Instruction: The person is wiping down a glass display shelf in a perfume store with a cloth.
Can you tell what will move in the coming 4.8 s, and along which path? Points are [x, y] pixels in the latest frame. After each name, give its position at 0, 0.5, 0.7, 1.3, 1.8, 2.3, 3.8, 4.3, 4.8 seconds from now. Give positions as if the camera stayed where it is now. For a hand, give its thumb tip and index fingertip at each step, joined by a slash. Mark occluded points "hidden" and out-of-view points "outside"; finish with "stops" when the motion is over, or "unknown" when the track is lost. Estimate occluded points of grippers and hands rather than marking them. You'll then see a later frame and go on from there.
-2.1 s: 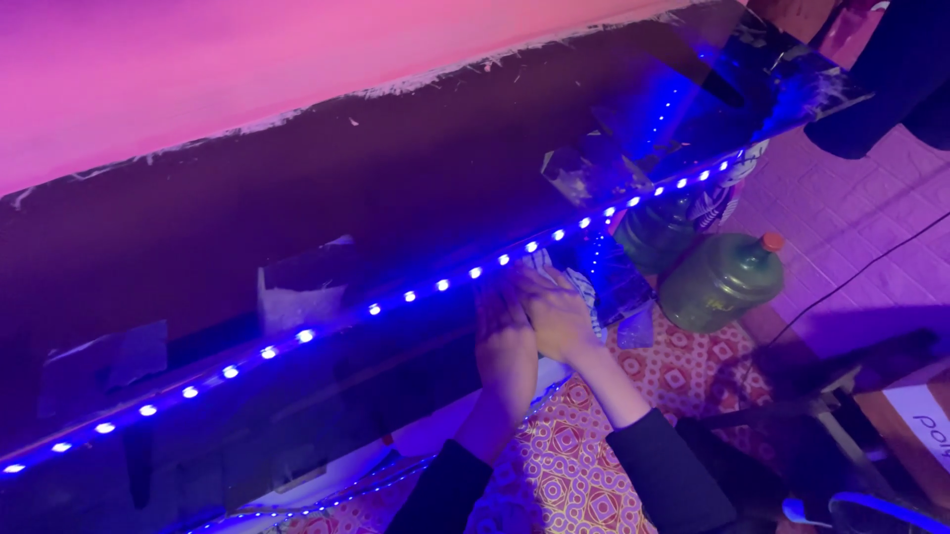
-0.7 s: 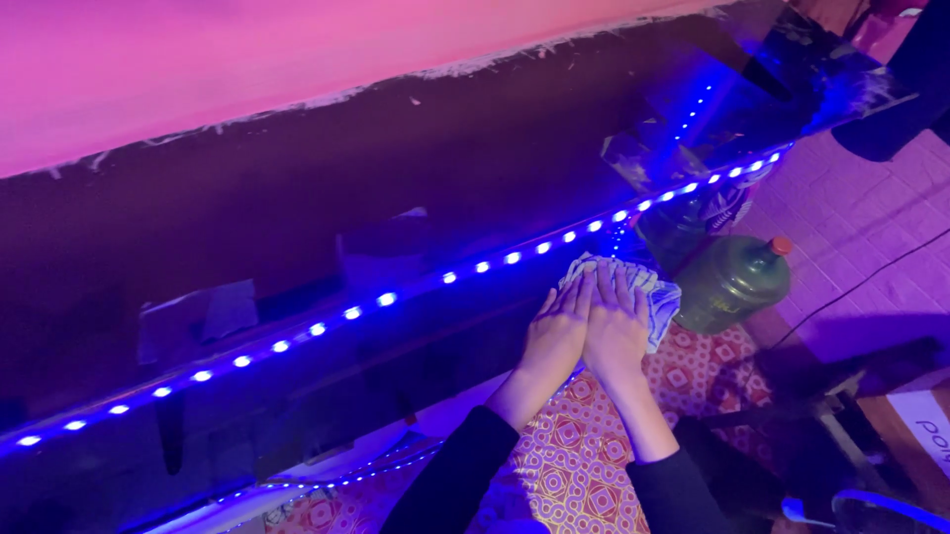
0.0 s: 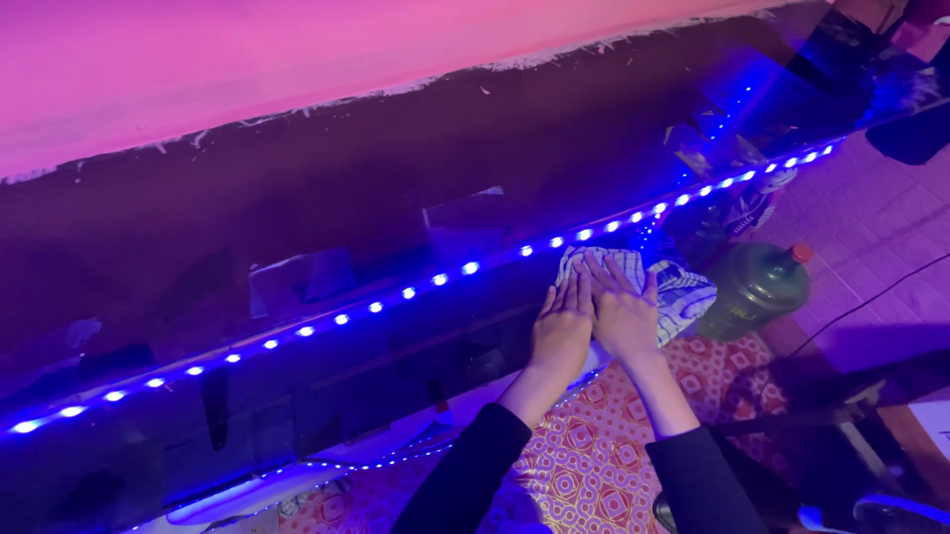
white cloth with blue check pattern: [631, 294] [705, 302] [736, 383] [583, 404] [570, 397] [518, 319] [424, 323] [433, 368] [641, 391]
left hand: [577, 314]/[583, 275] [671, 334]/[695, 290] [711, 384]/[709, 316] [600, 441]/[581, 359] [519, 486]/[519, 409] [465, 311]/[468, 282] [406, 331]/[396, 303] [408, 379]/[397, 342] [615, 444]/[585, 346]
right hand: [584, 297]/[576, 267] [684, 307]/[688, 277] [750, 345]/[734, 327] [598, 414]/[604, 322] [611, 384]/[600, 346] [555, 345]/[569, 325] [405, 343]/[396, 299] [425, 385]/[400, 349] [658, 379]/[628, 359]

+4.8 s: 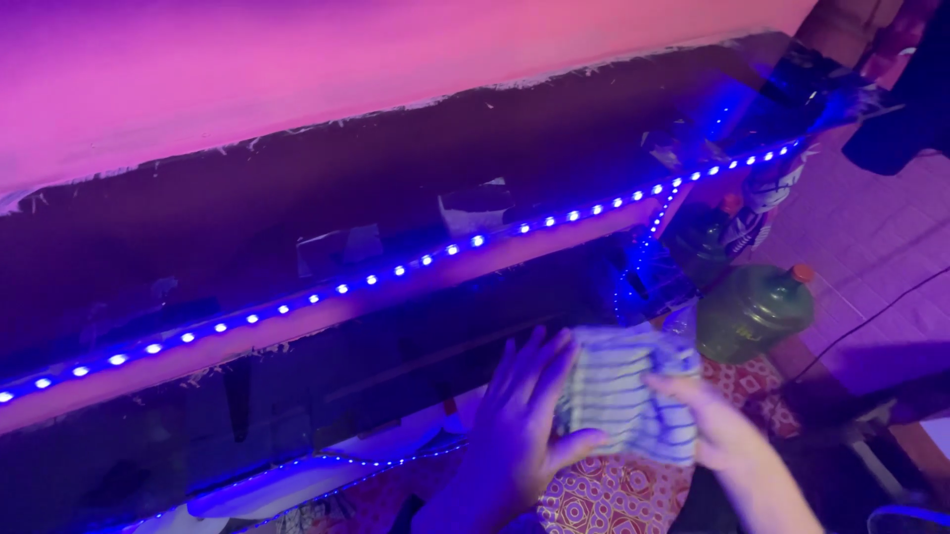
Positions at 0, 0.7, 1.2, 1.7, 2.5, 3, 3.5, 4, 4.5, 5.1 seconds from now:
white cloth with blue check pattern: [629, 393] [659, 114] [633, 84] [693, 70] [609, 86] [619, 84] [727, 70] [815, 82] [756, 84] [685, 71]
left hand: [606, 435]/[573, 346] [676, 146]/[666, 77] [657, 114]/[626, 89] [714, 102]/[689, 100] [627, 138]/[600, 87] [653, 124]/[610, 83] [765, 98]/[716, 71] [834, 126]/[800, 89] [773, 120]/[744, 94] [703, 95]/[670, 85]
right hand: [647, 386]/[620, 372] [715, 182]/[674, 71] [680, 103]/[635, 78] [731, 83]/[683, 68] [645, 121]/[594, 91] [684, 102]/[624, 84] [800, 83]/[736, 70] [870, 101]/[817, 79] [811, 92]/[761, 73] [717, 86]/[675, 68]

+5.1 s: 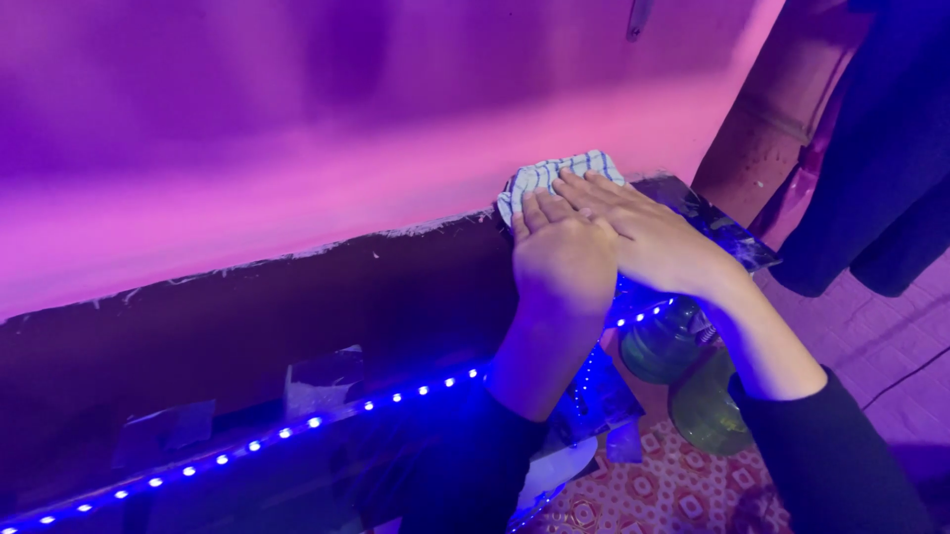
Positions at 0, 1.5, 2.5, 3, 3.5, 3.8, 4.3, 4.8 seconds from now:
white cloth with blue check pattern: [561, 193] [660, 217] [444, 205] [438, 238] [555, 199] [604, 198] [459, 231] [289, 254]
left hand: [587, 214]/[559, 201] [691, 251]/[654, 214] [482, 239]/[445, 209] [478, 293]/[450, 240] [594, 230]/[554, 200] [632, 230]/[599, 198] [492, 281]/[463, 233] [336, 292]/[302, 252]
right hand: [579, 217]/[548, 191] [684, 243]/[652, 211] [455, 242]/[435, 201] [472, 281]/[437, 237] [586, 234]/[546, 206] [625, 232]/[595, 197] [481, 270]/[452, 227] [276, 297]/[268, 247]

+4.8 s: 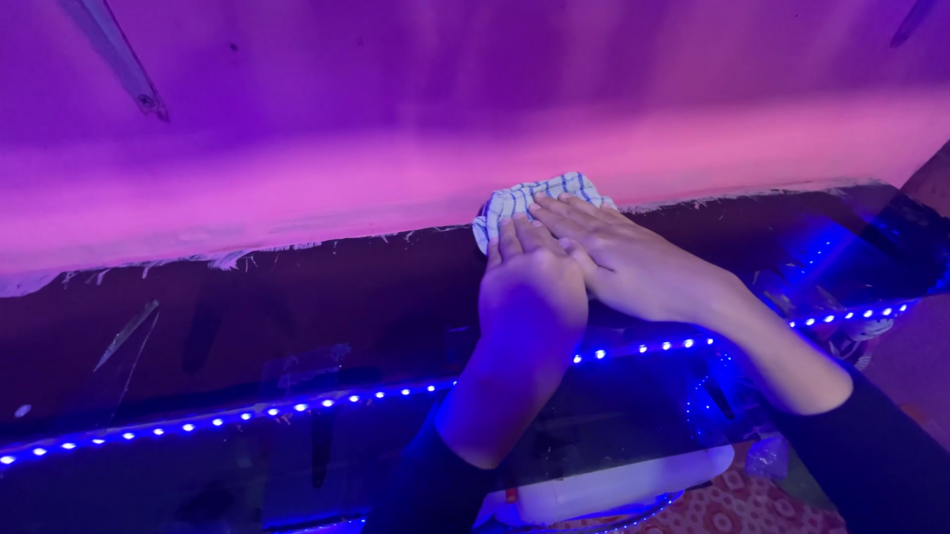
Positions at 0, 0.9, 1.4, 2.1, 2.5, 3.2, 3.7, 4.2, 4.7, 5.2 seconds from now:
white cloth with blue check pattern: [542, 217] [629, 240] [708, 231] [517, 252] [607, 245] [502, 228] [393, 250] [437, 275] [548, 258] [410, 280]
left hand: [565, 255]/[536, 218] [694, 336]/[640, 249] [746, 283]/[706, 236] [547, 337]/[531, 274] [663, 311]/[623, 255] [528, 263]/[494, 234] [424, 303]/[400, 261] [488, 431]/[458, 368] [595, 320]/[561, 273] [428, 358]/[405, 297]
right hand: [556, 247]/[528, 208] [672, 292]/[627, 247] [746, 279]/[696, 238] [542, 315]/[506, 257] [639, 302]/[602, 255] [511, 264]/[491, 224] [404, 294]/[385, 253] [468, 336]/[438, 285] [578, 313]/[547, 268] [425, 347]/[403, 292]

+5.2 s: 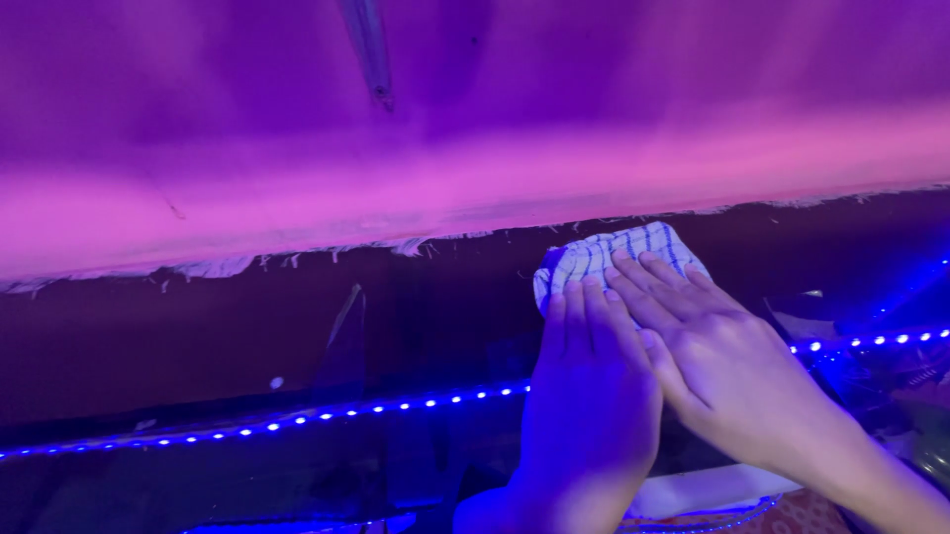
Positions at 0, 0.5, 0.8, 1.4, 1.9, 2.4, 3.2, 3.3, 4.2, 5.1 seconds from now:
white cloth with blue check pattern: [617, 270] [439, 286] [446, 291] [591, 251] [536, 224] [389, 234] [487, 273] [524, 271] [352, 288] [285, 318]
left hand: [636, 349]/[610, 287] [448, 379]/[440, 313] [471, 389]/[455, 319] [619, 320]/[602, 259] [548, 282]/[533, 229] [401, 304]/[396, 246] [508, 355]/[494, 286] [551, 343]/[539, 279] [366, 385]/[367, 315] unknown
right hand: [637, 339]/[602, 281] [454, 360]/[426, 299] [471, 367]/[442, 304] [614, 322]/[568, 263] [541, 274]/[509, 224] [400, 296]/[372, 233] [505, 361]/[479, 287] [543, 358]/[509, 287] [357, 368]/[335, 300] [313, 413]/[290, 339]

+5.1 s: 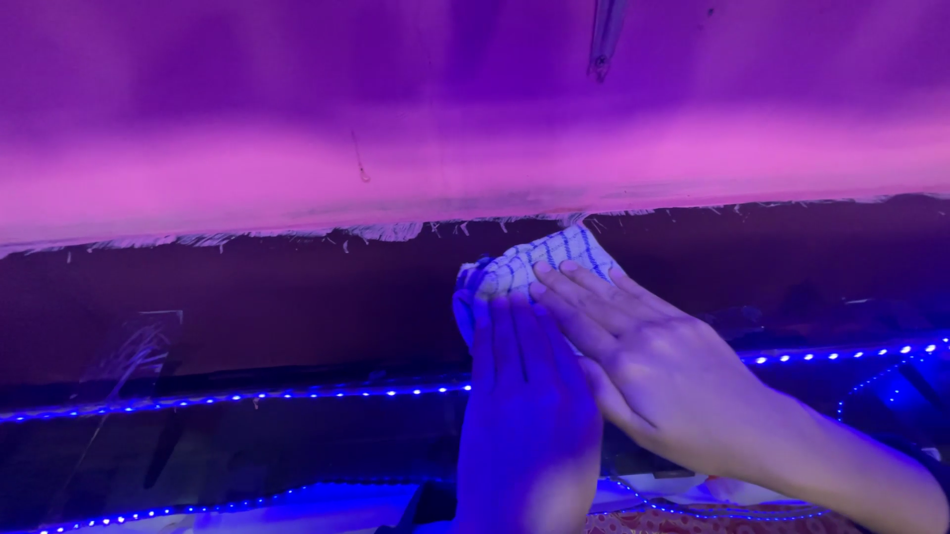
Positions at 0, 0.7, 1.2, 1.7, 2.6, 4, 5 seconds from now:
white cloth with blue check pattern: [534, 274] [670, 232] [532, 232] [457, 254] [734, 229] [333, 290] [515, 262]
right hand: [570, 364]/[533, 295] [704, 293]/[654, 233] [540, 285]/[516, 218] [471, 333]/[447, 260] [767, 302]/[718, 238] [337, 375]/[317, 305] [530, 332]/[499, 258]

